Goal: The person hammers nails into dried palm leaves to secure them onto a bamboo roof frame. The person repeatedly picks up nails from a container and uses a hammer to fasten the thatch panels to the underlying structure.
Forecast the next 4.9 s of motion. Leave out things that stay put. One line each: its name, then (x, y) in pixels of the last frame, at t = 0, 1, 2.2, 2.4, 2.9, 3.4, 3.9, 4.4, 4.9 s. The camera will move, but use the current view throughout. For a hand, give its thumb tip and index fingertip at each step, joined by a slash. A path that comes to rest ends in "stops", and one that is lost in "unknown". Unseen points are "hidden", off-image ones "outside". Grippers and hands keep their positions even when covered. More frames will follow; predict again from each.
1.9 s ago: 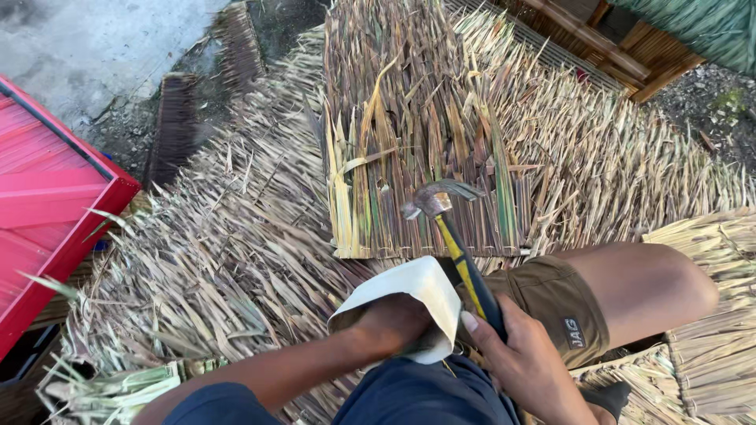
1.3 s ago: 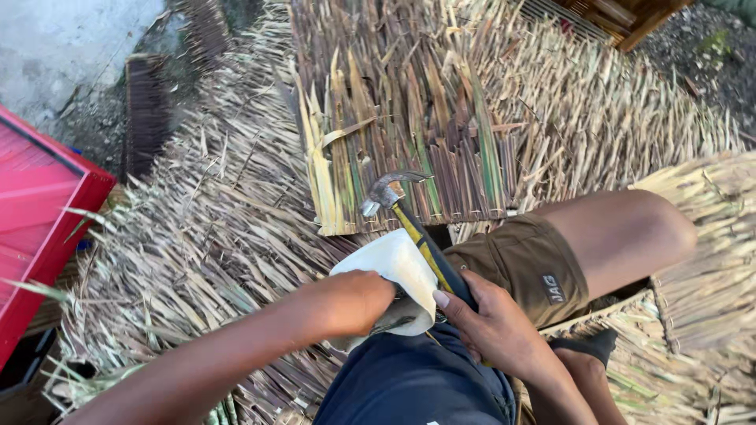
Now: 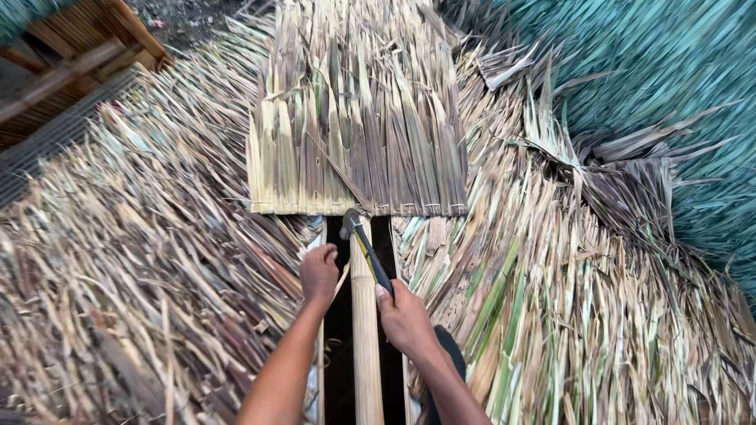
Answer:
claw hammer with yellow and black handle: (372, 260) (351, 216) (344, 221) (341, 218) (334, 193) (351, 210) (337, 221) (369, 272) (352, 350)
small metal nail: (334, 251) (321, 208) hidden hidden hidden hidden hidden hidden hidden
left hand: (331, 253)/(333, 247) (322, 207)/(323, 207) (292, 198)/(289, 202) (292, 199)/(289, 204) (291, 198)/(286, 204) (332, 256)/(300, 231) (327, 271)/(314, 244) (327, 271)/(321, 243) (315, 304)/(311, 294)
right hand: (378, 284)/(385, 292) (357, 238)/(366, 251) (344, 238)/(350, 255) (345, 238)/(353, 254) (331, 227)/(338, 231) (346, 239)/(352, 244) (339, 236)/(353, 243) (361, 304)/(377, 304) (348, 394)/(367, 379)

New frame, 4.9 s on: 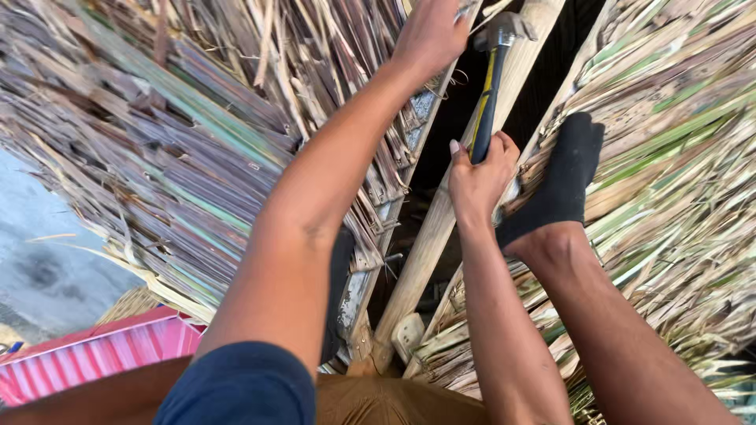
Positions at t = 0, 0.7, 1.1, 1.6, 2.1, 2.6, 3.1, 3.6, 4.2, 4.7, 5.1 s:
claw hammer with yellow and black handle: (488, 100) (448, 295) (425, 390) outside outside (530, 358) hidden outside outside outside outside
left hand: (466, 14)/outside (338, 163)/(356, 134) (217, 313)/(239, 274) (315, 196)/(339, 159) (405, 110)/(425, 73) (423, 221)/(446, 196) outside outside outside outside outside
right hand: (457, 144)/(485, 140) (434, 318)/(438, 327) (403, 404)/(420, 395) outside outside (488, 388)/(489, 383) unknown

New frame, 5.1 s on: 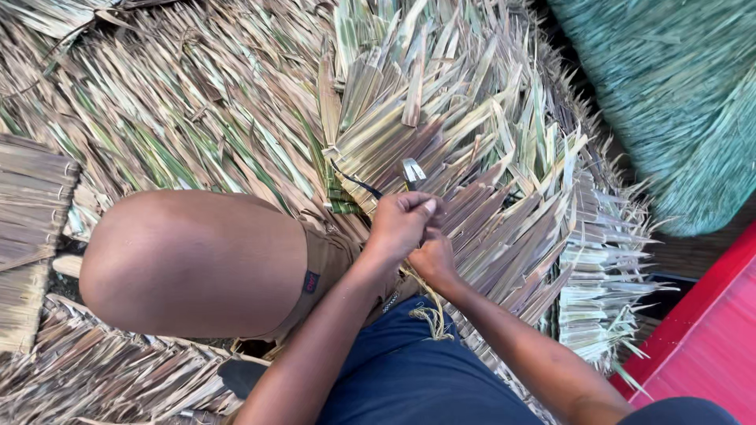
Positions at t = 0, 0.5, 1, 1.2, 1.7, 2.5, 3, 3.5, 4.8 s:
claw hammer with yellow and black handle: (416, 189) (393, 222) (454, 174) (469, 125) (297, 90) outside outside outside (19, 258)
stitched palm thatch panel: (478, 207) (466, 202) (510, 168) (543, 180) (480, 112) outside outside outside outside
small metal nail: (435, 213) (380, 175) (375, 179) (347, 220) (257, 353) outside hidden hidden hidden
left hand: (428, 206)/(438, 203) (366, 169)/(374, 155) (361, 174)/(369, 164) (382, 180)/(388, 165) (440, 203)/(437, 177) outside outside outside (56, 301)/(59, 297)
right hand: (405, 245)/(411, 237) (393, 253)/(413, 212) (482, 199)/(488, 163) (501, 153)/(510, 134) (360, 91)/(346, 69) outside outside outside (42, 277)/(41, 261)

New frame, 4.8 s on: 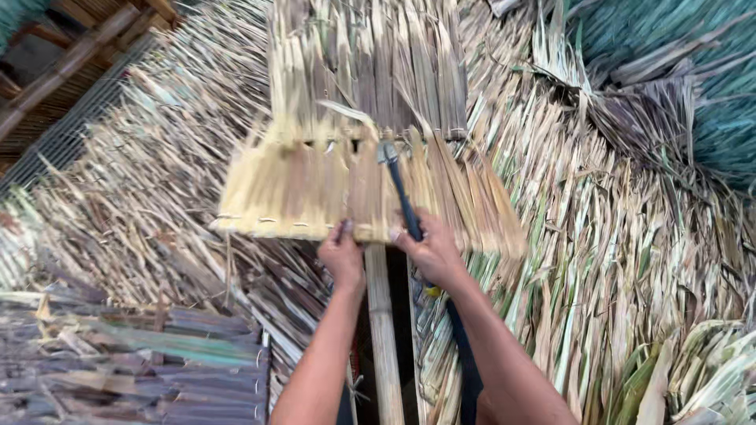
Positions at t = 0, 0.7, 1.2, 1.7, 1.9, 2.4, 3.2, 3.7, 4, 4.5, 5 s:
claw hammer with yellow and black handle: (405, 207) (416, 156) (418, 155) (416, 161) (428, 151) (426, 166) (429, 166) (430, 144) (419, 156) (431, 132) (420, 155)
stitched palm thatch panel: (369, 191) (362, 117) (360, 116) (359, 122) (359, 123) (362, 119) (361, 128) (360, 126) (363, 133) (358, 125) (359, 132)
left hand: (349, 219)/(350, 216) (353, 144)/(352, 142) (398, 148)/(401, 144) (397, 150)/(402, 148) (399, 156)/(400, 154) (382, 155)/(384, 139) (382, 161)/(385, 148) (384, 162)/(385, 148) (387, 162)/(386, 150) (388, 159)/(385, 146) (385, 165)/(384, 148)
right hand: (394, 236)/(403, 220) (418, 171)/(419, 170) (419, 169)/(420, 173) (417, 173)/(421, 185) (423, 168)/(424, 179) (424, 180)/(421, 193) (425, 181)/(424, 186) (434, 167)/(432, 177) (417, 161)/(425, 172) (424, 158)/(422, 170) (418, 165)/(419, 174)

